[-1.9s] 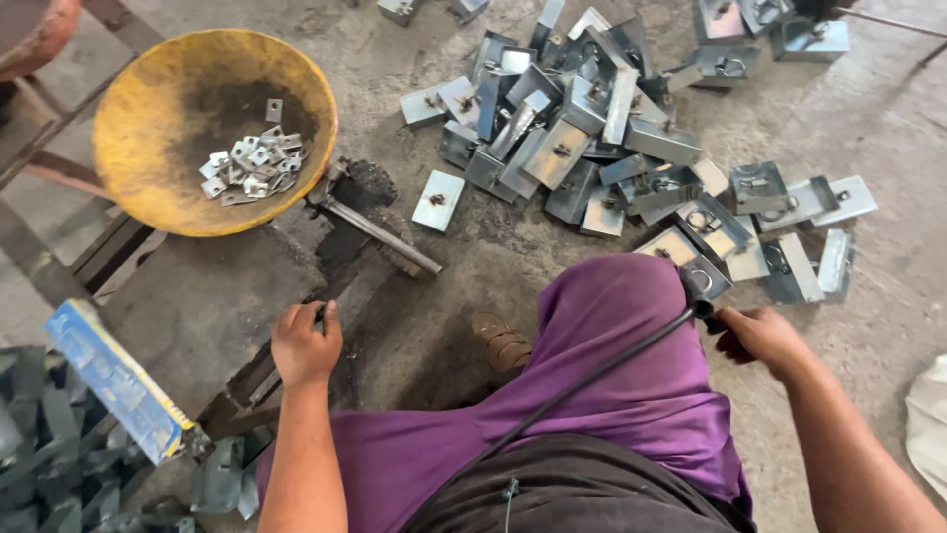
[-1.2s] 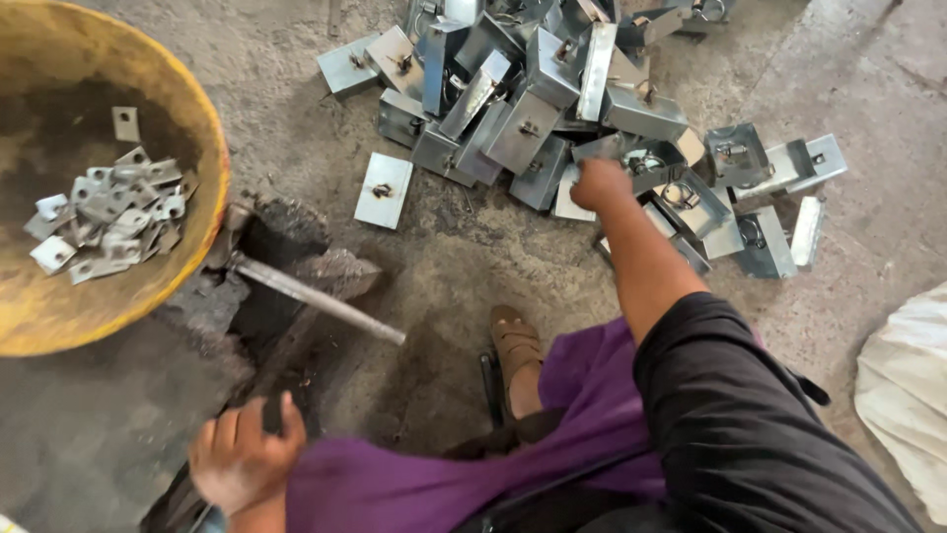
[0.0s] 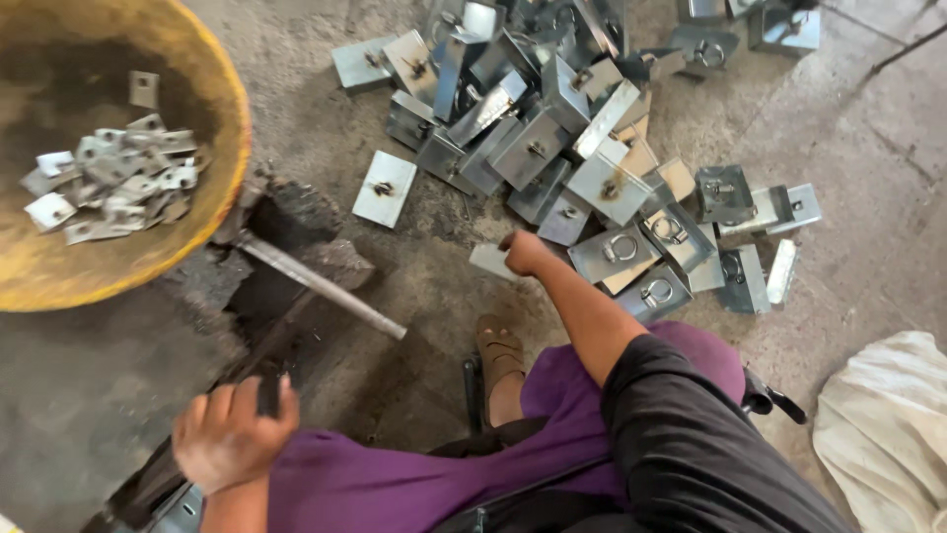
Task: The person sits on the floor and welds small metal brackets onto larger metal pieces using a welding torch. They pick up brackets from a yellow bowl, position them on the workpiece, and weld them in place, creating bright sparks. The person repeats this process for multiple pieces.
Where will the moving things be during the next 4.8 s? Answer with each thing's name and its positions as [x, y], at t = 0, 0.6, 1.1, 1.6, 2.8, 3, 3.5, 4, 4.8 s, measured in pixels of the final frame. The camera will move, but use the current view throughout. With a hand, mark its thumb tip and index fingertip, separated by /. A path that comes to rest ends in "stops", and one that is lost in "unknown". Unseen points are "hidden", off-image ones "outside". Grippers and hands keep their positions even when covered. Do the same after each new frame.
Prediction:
galvanized metal box with ring: [496, 262] [394, 340] [215, 407] [216, 394] [194, 417] stops
small metal bracket with hole: hidden hidden hidden hidden hidden hidden hidden [197, 170] [130, 261]
left hand: [279, 377]/[255, 392] [213, 463]/[204, 460] [222, 482]/[192, 476] [237, 446]/[187, 450] [197, 469]/[171, 469] [195, 470]/[167, 471] [192, 473]/[167, 473] [193, 477]/[172, 472] [228, 464]/[228, 461]
right hand: [510, 258]/[500, 248] [434, 330]/[422, 302] [271, 331]/[254, 315] [262, 299]/[248, 280] [246, 176]/[241, 157] [243, 200]/[221, 162] [233, 172]/[223, 161] [200, 169]/[194, 162] [142, 268]/[132, 254]

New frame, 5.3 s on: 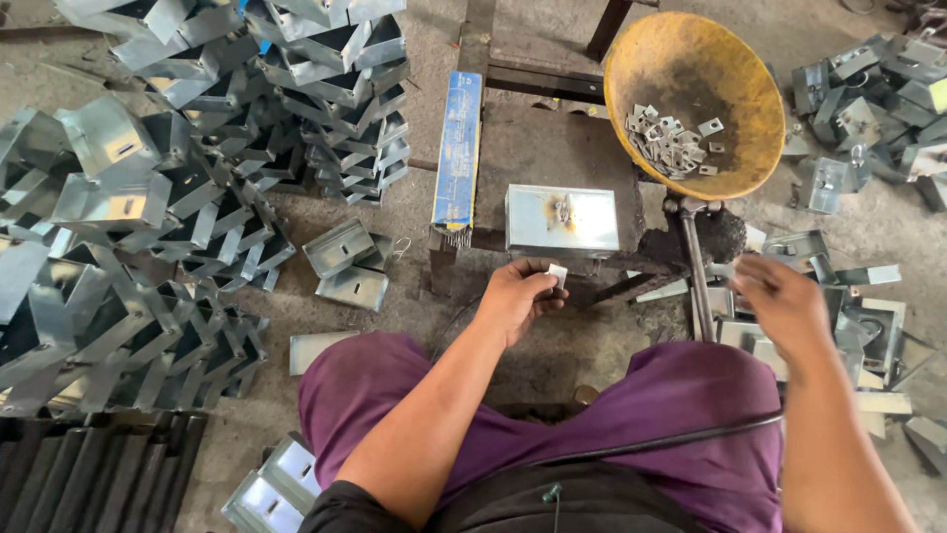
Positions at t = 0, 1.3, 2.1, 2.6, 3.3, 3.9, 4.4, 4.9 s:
black welding electrode holder with cable: hidden [714, 264] [582, 307] stops
small metal bracket with hole: [556, 275] [523, 258] [520, 256] [520, 257] [522, 256] [522, 257] [520, 256] hidden
left hand: [552, 276]/[554, 270] [519, 269]/[521, 276] [514, 262]/[512, 278] [515, 261]/[510, 277] [516, 263]/[513, 277] [516, 263]/[513, 278] [513, 264]/[514, 271] [514, 264]/[515, 268]
right hand: [735, 280]/[741, 259] [688, 288]/[698, 270] [581, 359]/[591, 291] [569, 353]/[600, 295] stops

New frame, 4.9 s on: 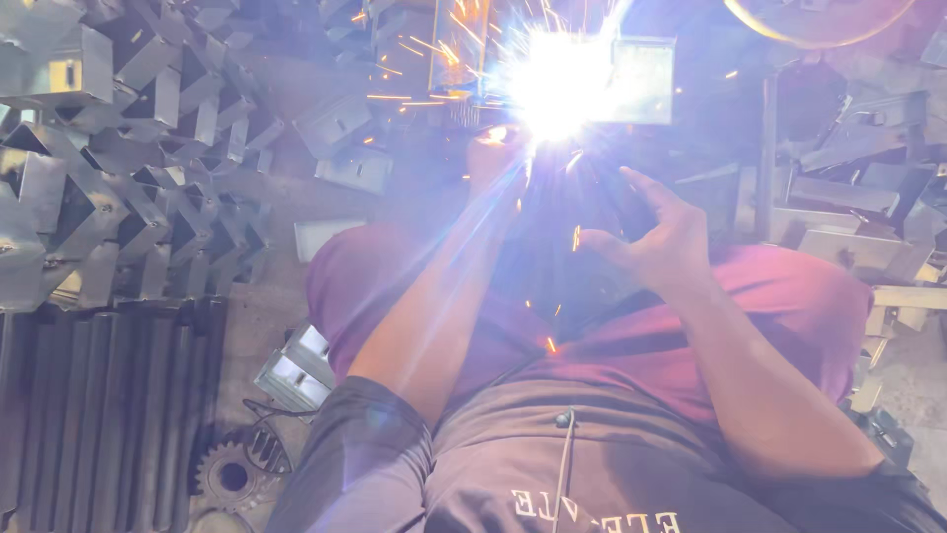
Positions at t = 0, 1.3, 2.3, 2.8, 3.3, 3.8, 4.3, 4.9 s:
black welding electrode holder with cable: [607, 185] [675, 158] [763, 199] [752, 192] [739, 193] [725, 242] [708, 241] [725, 228]
small metal bracket with hole: hidden [545, 120] [572, 111] stops
thin welding rod: hidden hidden hidden [462, 150] [457, 408] [663, 255] [644, 257] [631, 244]
left hand: [533, 131]/[534, 136] [538, 124]/[530, 143] [462, 107]/[453, 114] [459, 201]/[435, 206] [314, 344]/[322, 308] [619, 289]/[610, 284] [626, 292]/[620, 292] [568, 293]/[530, 291]
right hand: [586, 239]/[628, 168] [694, 190]/[664, 165] [725, 219]/[766, 187] [719, 219]/[765, 182] [706, 217]/[726, 196] [700, 259]/[724, 221] [687, 263]/[713, 223] [694, 259]/[704, 235]

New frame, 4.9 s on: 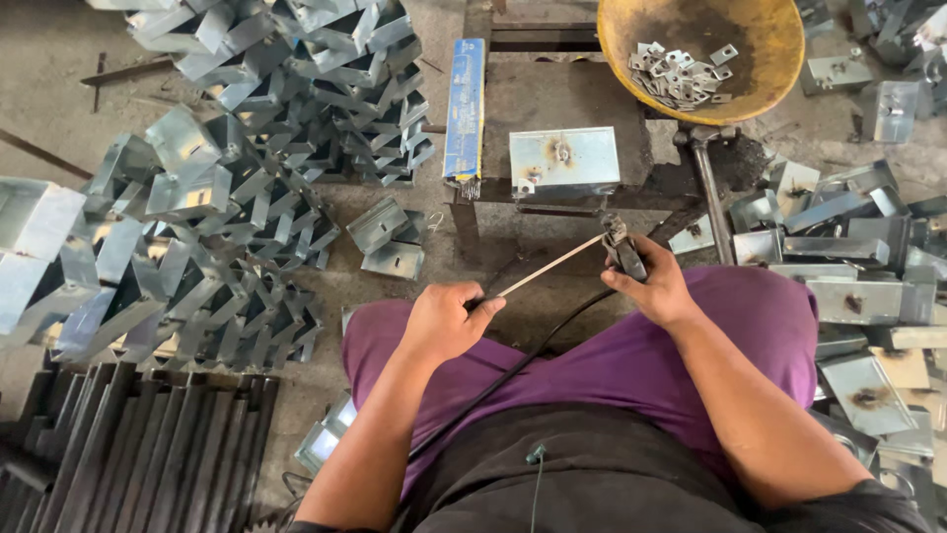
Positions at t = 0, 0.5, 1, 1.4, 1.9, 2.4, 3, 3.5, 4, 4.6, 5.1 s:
black welding electrode holder with cable: [623, 249] [628, 248] [625, 249] [627, 253] [740, 219] [756, 234] [838, 248] [823, 241] [533, 345] [471, 329] [535, 288]
thin welding rod: [549, 266] [553, 267] [553, 270] [562, 263] [716, 119] [737, 135] [830, 177] [659, 214] [505, 247] [454, 244] [493, 209]
left hand: [501, 303]/[476, 309] [505, 302]/[475, 310] [508, 307]/[480, 316] [507, 298]/[486, 315] [462, 238]/[460, 239] [508, 212]/[501, 193] [508, 202]/[500, 199] [501, 197]/[496, 196] [395, 179]/[397, 181] stops
right hand: [606, 275]/[612, 258] [610, 270]/[620, 261] [608, 275]/[613, 249] [605, 280]/[610, 249] [733, 220]/[728, 211] [768, 223]/[762, 219] [762, 248]/[833, 236] [750, 247]/[822, 229] [526, 386]/[544, 303] [477, 367]/[474, 294] [494, 322]/[524, 285]

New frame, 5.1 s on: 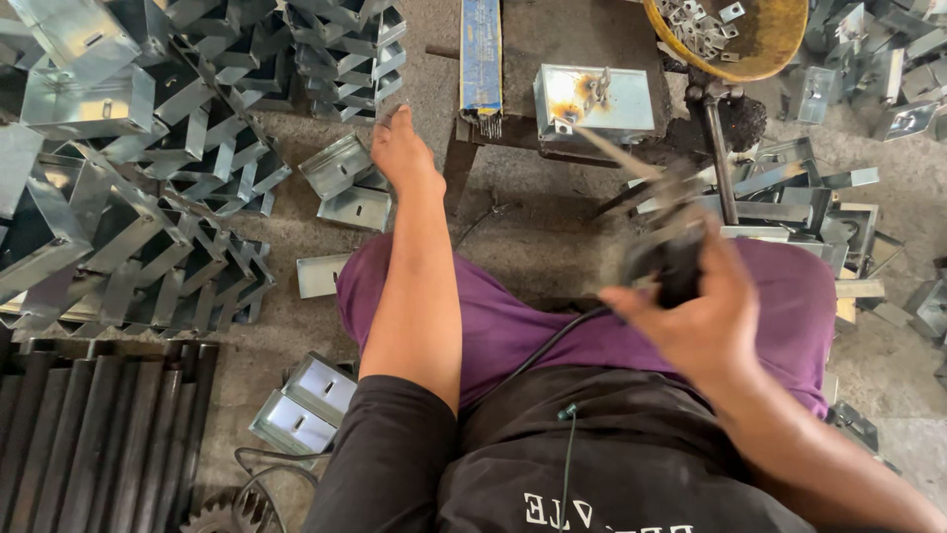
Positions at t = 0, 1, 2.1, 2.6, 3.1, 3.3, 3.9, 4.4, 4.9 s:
galvanized metal box with ring: [595, 102] [595, 102] [595, 102] [595, 102] [595, 102] [595, 102] [595, 102] [563, 125] [631, 126]
black welding electrode holder with cable: [666, 252] [564, 313] [559, 304] [556, 309] [561, 306] [612, 289] [782, 221] [792, 220] [796, 223]
thin welding rod: [618, 155] [539, 202] [537, 200] [533, 205] [539, 207] [579, 195] [783, 104] [800, 83] [797, 88]
left hand: [403, 109]/[405, 112] [405, 111]/[407, 109] [406, 109]/[407, 113] [401, 111]/[403, 111] [402, 115]/[407, 122] [392, 108]/[400, 126] [632, 214]/[634, 161] [603, 169]/[631, 126] [603, 180]/[593, 115]
right hand: [607, 288]/[647, 247] [569, 342]/[570, 276] [569, 340]/[568, 272] [565, 342]/[566, 274] [565, 342]/[569, 270] [596, 322]/[630, 259] [824, 198]/[792, 199] [824, 203]/[798, 196] [826, 203]/[805, 195]

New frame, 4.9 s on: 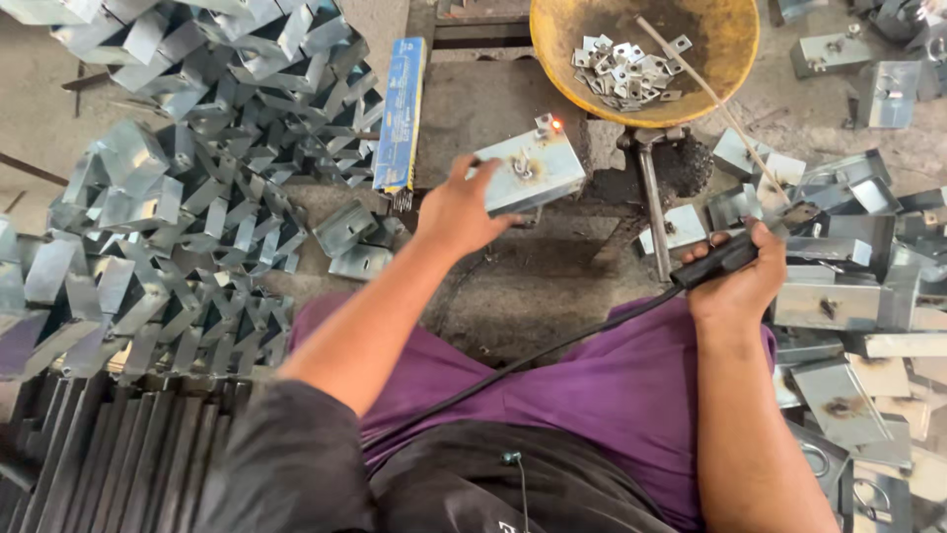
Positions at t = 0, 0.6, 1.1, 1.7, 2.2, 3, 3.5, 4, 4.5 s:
galvanized metal box with ring: [525, 170] [487, 182] [479, 169] stops
black welding electrode holder with cable: [735, 252] [636, 278] [610, 285] [612, 283] [609, 278] [641, 291] [642, 296] [648, 293] [623, 310]
small metal bracket with hole: hidden hidden [381, 210] [404, 238] [412, 244] [425, 222] [439, 225] [438, 229] [441, 209]
thin welding rod: [715, 107] [573, 182] [564, 208] [561, 199] [557, 193] [562, 208] [560, 218] [555, 201] [540, 236]
left hand: [513, 221]/[495, 162] [446, 232]/[434, 149] [402, 213]/[395, 206] [412, 245]/[418, 233] [427, 247]/[421, 239] [431, 230]/[424, 219] [437, 228]/[437, 222] [444, 232]/[437, 229] [440, 217]/[447, 223]
right hand: [763, 229]/[747, 220] [590, 296]/[649, 251] [574, 300]/[620, 251] [575, 296]/[621, 249] [573, 296]/[621, 245] [592, 317]/[643, 275] [592, 324]/[642, 278] [595, 318]/[649, 282] [577, 339]/[626, 286]

